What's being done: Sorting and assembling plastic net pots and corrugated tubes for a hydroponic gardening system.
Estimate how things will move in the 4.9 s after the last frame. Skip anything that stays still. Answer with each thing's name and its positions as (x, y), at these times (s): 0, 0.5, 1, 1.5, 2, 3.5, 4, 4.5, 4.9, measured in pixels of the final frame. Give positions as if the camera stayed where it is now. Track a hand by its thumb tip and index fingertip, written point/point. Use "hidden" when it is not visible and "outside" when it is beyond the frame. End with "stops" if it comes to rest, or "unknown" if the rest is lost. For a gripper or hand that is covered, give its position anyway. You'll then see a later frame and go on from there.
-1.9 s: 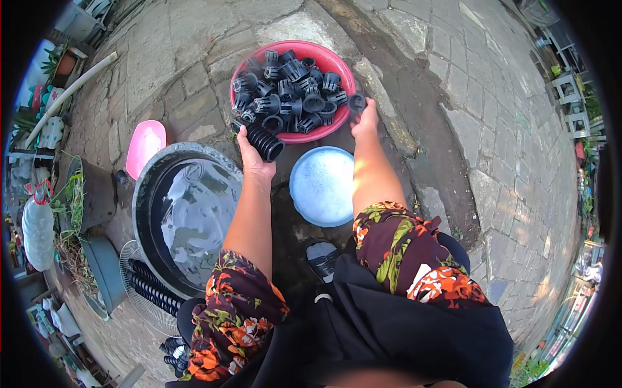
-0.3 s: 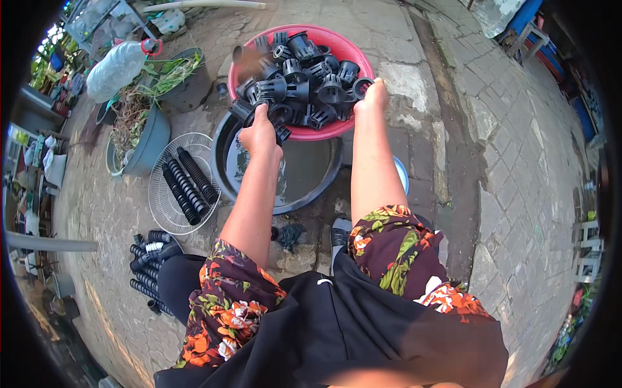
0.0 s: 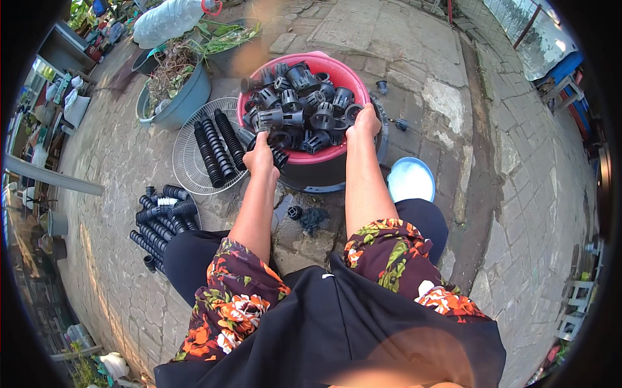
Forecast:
red plastic basin of net pots: (303, 108) (308, 130) stops
stack of black net pots: (268, 152) (275, 165) (279, 104) (294, 122) (281, 103) (303, 110) (287, 104) (286, 113) (287, 104)
black net pot: (355, 114) (360, 142) (332, 76) (302, 106) hidden hidden hidden hidden hidden
black net pot: hidden hidden hidden hidden (334, 151) (308, 90) hidden hidden hidden
black net pot: hidden hidden hidden hidden hidden hidden (325, 83) (327, 86) (297, 83)
left hand: (266, 134)/(266, 142) (276, 150)/(274, 163) (293, 109)/(274, 105) (307, 135)/(290, 113) (294, 106)/(276, 106) (312, 120)/(296, 105) (302, 108)/(288, 102) (296, 122)/(277, 110) (298, 114)/(279, 101)
right hand: (368, 103)/(362, 111) (371, 132)/(366, 133) (339, 66)/(335, 62) (299, 105)/(293, 97) (335, 149)/(334, 137) (303, 83)/(304, 76) (320, 79)/(323, 75) (322, 94)/(330, 82) (294, 86)/(302, 77)

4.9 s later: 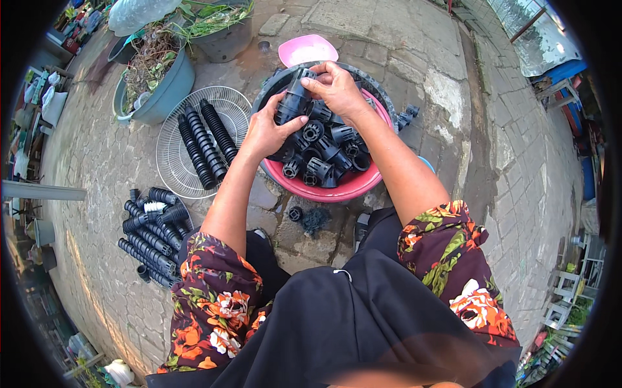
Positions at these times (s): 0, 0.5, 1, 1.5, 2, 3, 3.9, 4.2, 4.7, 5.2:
stack of black net pots: (292, 105) (274, 98) (288, 113) (280, 101) (289, 114) (293, 112) (290, 106) (290, 110) (297, 106) (288, 100)
black net pot: hidden (306, 108) (326, 77) hidden hidden hidden hidden hidden hidden hidden
black net pot: hidden hidden hidden (326, 108) (322, 96) hidden hidden hidden hidden hidden
black net pot: hidden hidden hidden hidden hidden hidden (347, 97) (337, 91) (320, 86) hidden
left hand: (305, 118)/(280, 99) (292, 107)/(264, 92) (299, 127)/(278, 101) (294, 118)/(268, 97) (294, 138)/(282, 106) (290, 137)/(277, 106) (288, 131)/(275, 102) (286, 138)/(275, 107) (294, 133)/(282, 101) (285, 128)/(270, 99)
right hand: (301, 84)/(309, 73) (317, 133)/(304, 121) (334, 67)/(333, 73) (326, 119)/(339, 105) (333, 103)/(322, 85) (340, 108)/(330, 89) (347, 134)/(337, 120) (347, 100)/(337, 82) (334, 93)/(320, 74) (332, 157)/(331, 143)

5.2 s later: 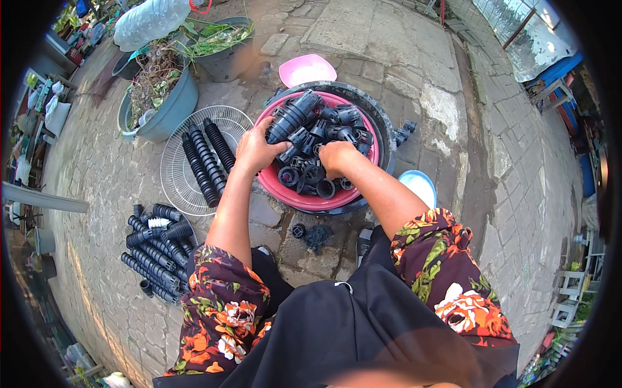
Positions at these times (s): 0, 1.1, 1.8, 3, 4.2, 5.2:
black net pot: hidden (343, 129) (328, 103) hidden hidden hidden
left hand: (287, 147)/(272, 118) (289, 153)/(278, 123) (291, 154)/(281, 122) (284, 156)/(275, 126) stops
right hand: (333, 175)/(331, 161) (343, 139)/(346, 124) (339, 97)/(327, 92) (345, 119)/(337, 108) (351, 114)/(342, 106) (337, 118)/(316, 88)

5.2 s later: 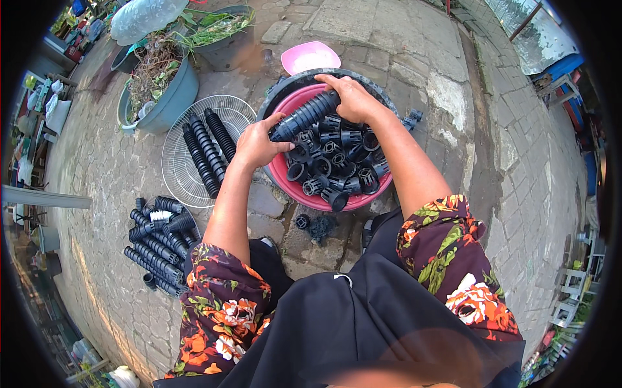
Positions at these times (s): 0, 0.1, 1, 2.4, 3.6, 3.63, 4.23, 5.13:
stack of black net pots: (299, 119) (302, 117) (288, 127) (290, 117) (268, 132) (267, 133) (258, 141) (257, 142)
black net pot: hidden hidden (351, 104) (342, 85) hidden hidden hidden hidden
black net pot: hidden hidden hidden hidden (343, 92) (342, 91) (333, 97) (304, 92)
left hand: (288, 149)/(281, 115) (288, 148)/(280, 114) (281, 155)/(271, 127) (279, 153)/(271, 122) (257, 166)/(246, 136) (256, 167)/(245, 137) (248, 174)/(236, 146) (251, 175)/(240, 146)
right hand: (344, 106)/(322, 75) (342, 102)/(325, 73) (357, 107)/(356, 99) (350, 84)/(343, 80) (345, 100)/(352, 85) (345, 100)/(352, 85) (334, 100)/(338, 83) (313, 91)/(303, 83)

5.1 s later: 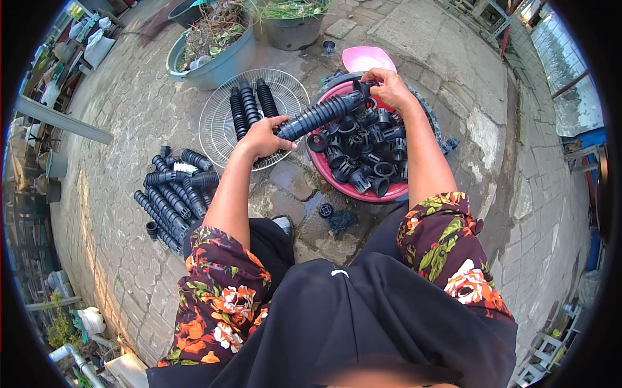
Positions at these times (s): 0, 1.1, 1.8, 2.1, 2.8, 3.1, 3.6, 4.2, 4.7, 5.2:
stack of black net pots: (307, 121) (306, 111) (308, 116) (309, 109) (314, 108) (317, 106) (320, 105) (316, 107) (319, 111) (313, 111)
black net pot: (363, 89) (351, 81) hidden hidden hidden hidden hidden hidden hidden hidden
black net pot: hidden hidden (369, 92) (354, 82) hidden hidden hidden hidden hidden hidden
black net pot: hidden hidden hidden hidden (385, 82) (381, 77) (388, 68) hidden hidden hidden
black net pot: hidden hidden hidden hidden hidden hidden hidden (367, 97) (382, 87) hidden
left hand: (293, 151)/(288, 121) (292, 144)/(286, 111) (290, 143)/(288, 112) (290, 141)/(284, 110) (293, 140)/(289, 110) (301, 141)/(295, 111) (309, 137)/(299, 109) (299, 140)/(291, 111) stops
right hand: (371, 90)/(363, 80) (365, 75)/(354, 64) (373, 103)/(370, 83) (369, 95)/(359, 79) (395, 77)/(383, 79) (387, 61)/(374, 71) (404, 60)/(386, 62) (357, 119)/(361, 108) (388, 85)/(388, 84) (374, 127)/(370, 120)

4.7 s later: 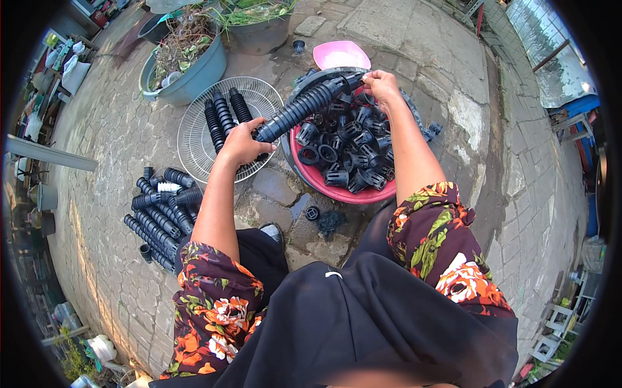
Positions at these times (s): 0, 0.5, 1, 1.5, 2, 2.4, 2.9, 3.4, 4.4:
stack of black net pots: (292, 114) (285, 115) (291, 116) (300, 109) (305, 109) (313, 100) (313, 107) (315, 107) (329, 107)
black net pot: hidden (342, 127) (360, 81) hidden hidden hidden hidden hidden hidden
black net pot: hidden hidden hidden hidden (378, 94) (368, 67) hidden hidden hidden
black net pot: hidden hidden hidden hidden hidden hidden hidden (398, 104) (387, 60)
left hand: (273, 151)/(263, 121) (270, 149)/(260, 119) (271, 150)/(263, 120) (280, 144)/(275, 113) (282, 145)/(276, 113) (287, 143)/(281, 112) (287, 145)/(280, 114) (304, 141)/(293, 122) (309, 148)/(302, 121)
right hand: (360, 78)/(361, 77) (351, 123)/(346, 117) (368, 86)/(362, 77) (371, 118)/(360, 110) (376, 100)/(384, 87) (368, 68)/(370, 67) (397, 118)/(402, 105) (401, 94)/(405, 104) (394, 64)/(397, 54)

